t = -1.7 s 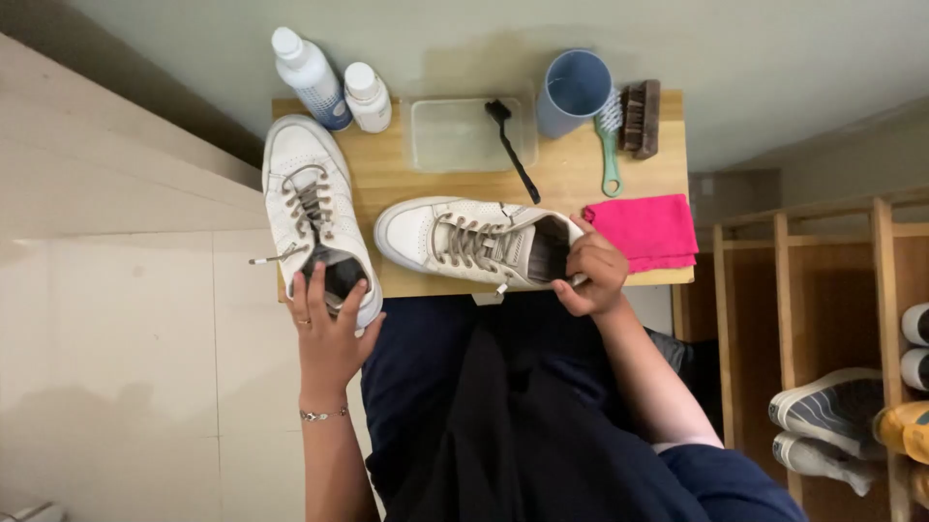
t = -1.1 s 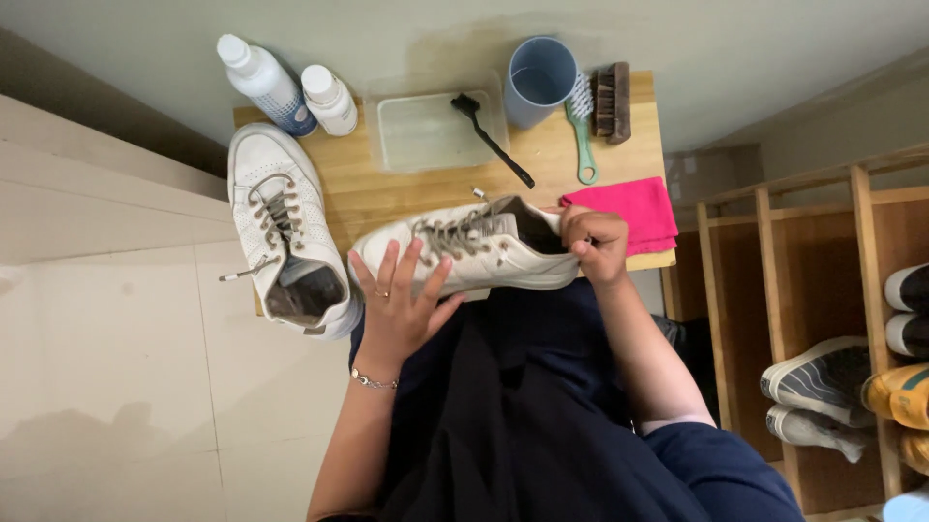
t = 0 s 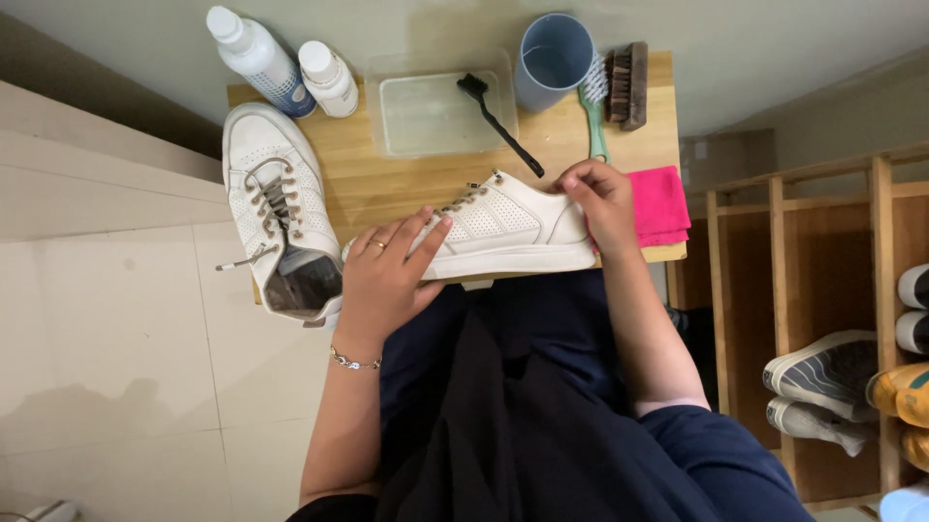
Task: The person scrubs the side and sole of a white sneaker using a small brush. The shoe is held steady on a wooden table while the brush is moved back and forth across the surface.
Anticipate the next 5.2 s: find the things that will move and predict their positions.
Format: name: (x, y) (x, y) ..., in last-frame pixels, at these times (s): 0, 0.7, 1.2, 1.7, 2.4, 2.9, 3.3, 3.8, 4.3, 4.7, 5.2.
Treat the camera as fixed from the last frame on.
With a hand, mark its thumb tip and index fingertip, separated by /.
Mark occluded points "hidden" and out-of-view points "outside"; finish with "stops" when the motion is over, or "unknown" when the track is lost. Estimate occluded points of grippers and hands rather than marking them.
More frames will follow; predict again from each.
small black brush: (501, 126) (505, 120) (519, 133) (586, 192) (545, 238) (565, 236) (554, 244) (565, 245) (583, 235) stops
left hand: (449, 265)/(453, 218) (456, 271)/(444, 221) (452, 266)/(442, 217) (453, 261)/(434, 218) (459, 260)/(448, 217) stops
right hand: (562, 181)/(561, 183) (524, 140)/(519, 117) (540, 150)/(538, 133) (612, 208)/(612, 192) (565, 232)/(564, 233) (583, 234)/(590, 238) (571, 242)/(577, 242) (584, 244)/(586, 242) (608, 237)/(606, 233) (604, 240)/(601, 240) (606, 248)/(609, 246)

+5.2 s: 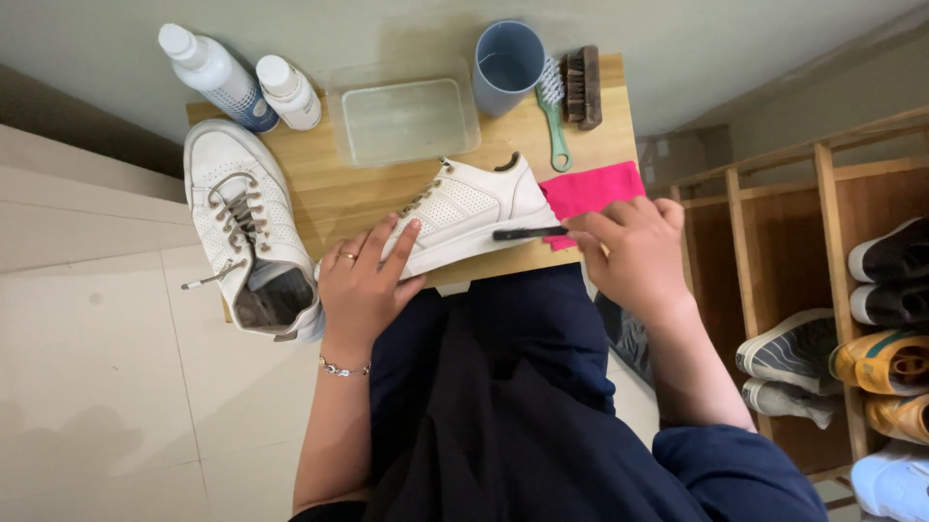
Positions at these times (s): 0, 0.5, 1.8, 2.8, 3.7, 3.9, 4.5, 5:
white sneaker with brown laces: (443, 220) (440, 215) (433, 199) stops
small black brush: (552, 231) (546, 230) (525, 225) (483, 248) (482, 253) (505, 238) (478, 252) (484, 256)
right hand: (574, 237)/(576, 234) (566, 238)/(567, 234) (549, 246)/(544, 235) (506, 265)/(500, 259) (506, 269)/(502, 262) (531, 254)/(529, 246) (498, 267)/(497, 260) (508, 271)/(506, 265)

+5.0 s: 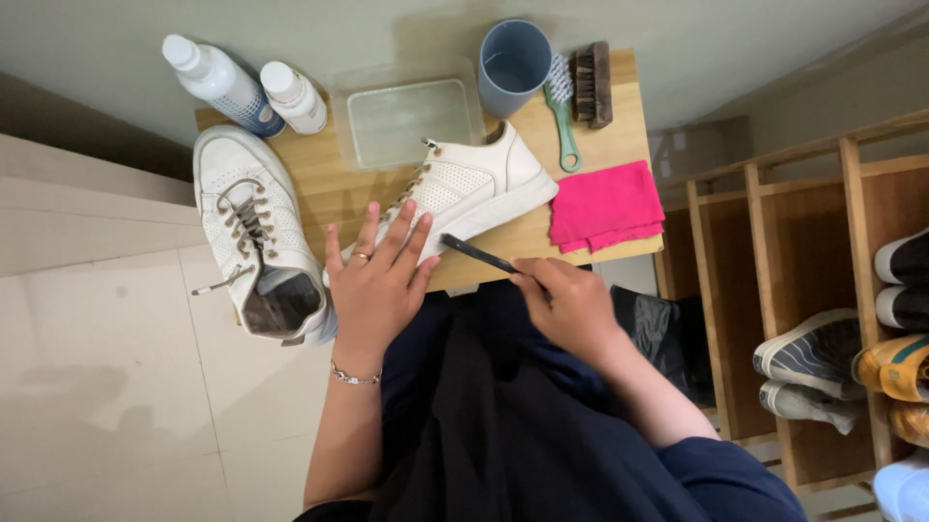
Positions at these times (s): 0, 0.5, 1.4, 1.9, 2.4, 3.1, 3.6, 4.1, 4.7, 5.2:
small black brush: (492, 260) (501, 257) (510, 247) (502, 235) (505, 235) (491, 243) (498, 247) (506, 244) (519, 227) (506, 224)
right hand: (517, 275)/(514, 268) (528, 272)/(526, 267) (537, 257)/(531, 252) (520, 235)/(518, 231) (526, 232)/(527, 226) (508, 241)/(508, 239) (514, 244)/(514, 240) (521, 240)/(525, 236) (534, 222)/(535, 217) (522, 222)/(526, 216)

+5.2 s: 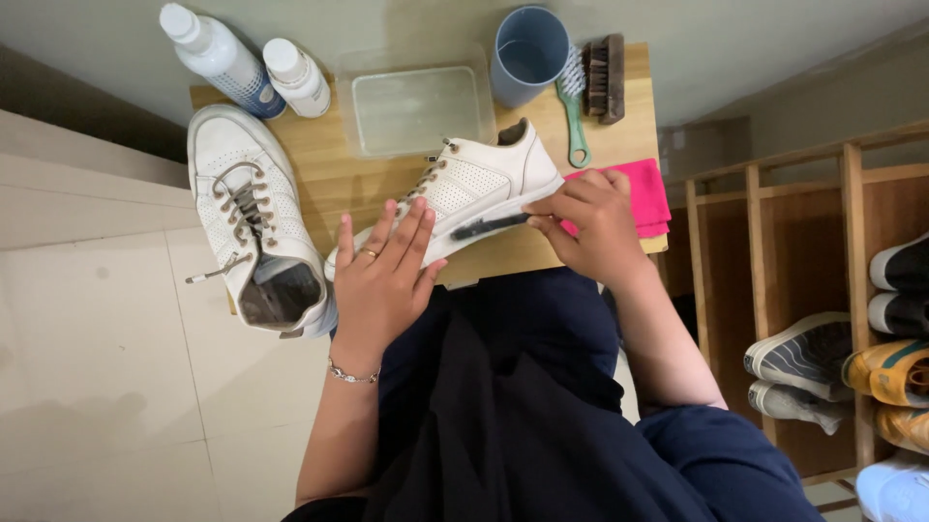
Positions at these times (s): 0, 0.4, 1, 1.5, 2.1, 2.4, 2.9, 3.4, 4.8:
small black brush: (509, 220) (516, 223) (509, 221) (508, 226) (516, 233) (524, 215) (526, 217) (521, 225) (549, 229)
right hand: (527, 219)/(531, 213) (531, 222)/(535, 212) (522, 221)/(530, 214) (526, 227)/(529, 219) (532, 229)/(536, 223) (540, 212)/(542, 206) (541, 214)/(543, 209) (538, 225)/(539, 219) (564, 235)/(566, 230)

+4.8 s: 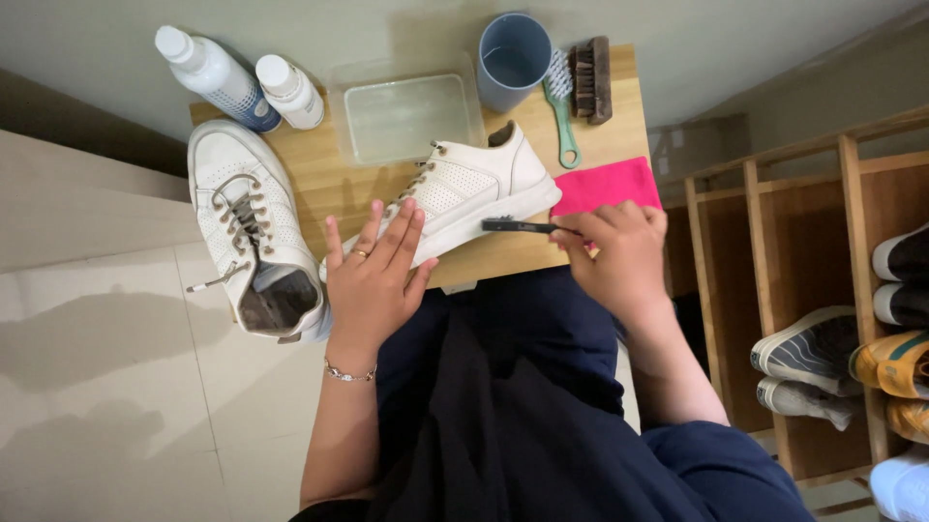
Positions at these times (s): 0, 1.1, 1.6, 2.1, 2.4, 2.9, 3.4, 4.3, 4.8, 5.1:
small black brush: (541, 228) (551, 208) (553, 207) (561, 209) (558, 227) (553, 218) (551, 228) (542, 222) (532, 229) (543, 219)
right hand: (556, 234)/(558, 228) (570, 218)/(573, 212) (573, 216)/(575, 210) (578, 219)/(582, 211) (576, 236)/(577, 227) (572, 223)/(572, 217) (571, 232)/(572, 223) (561, 227)/(561, 221) (549, 234)/(549, 227) (560, 226)/(561, 218)

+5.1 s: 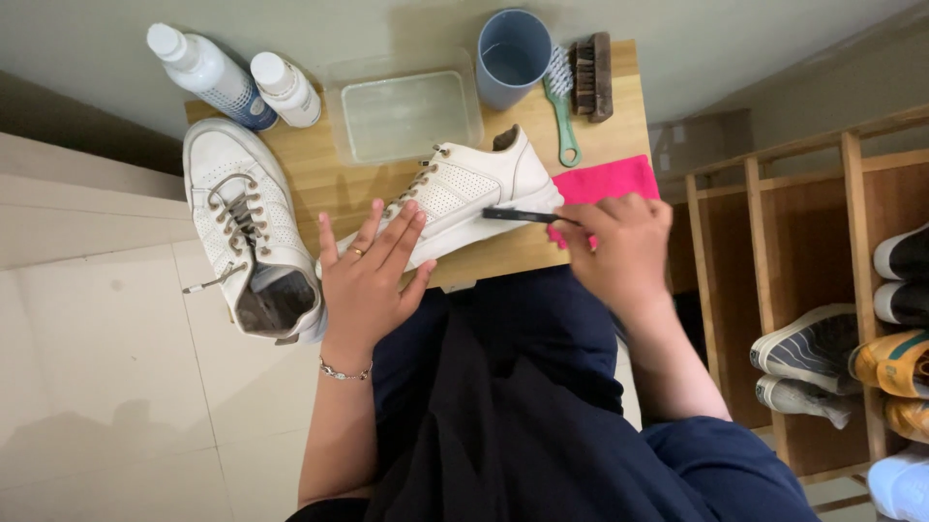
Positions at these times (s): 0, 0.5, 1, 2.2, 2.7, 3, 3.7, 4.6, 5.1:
small black brush: (541, 218) (528, 226) (514, 240) (511, 232) (489, 241) (502, 236) (488, 257) (493, 253) (501, 243)
right hand: (558, 225)/(560, 217) (543, 233)/(545, 223) (535, 258)/(535, 246) (527, 249)/(528, 236) (513, 258)/(512, 246) (524, 253)/(525, 240) (512, 269)/(510, 259) (515, 262)/(516, 253) (521, 253)/(520, 241)

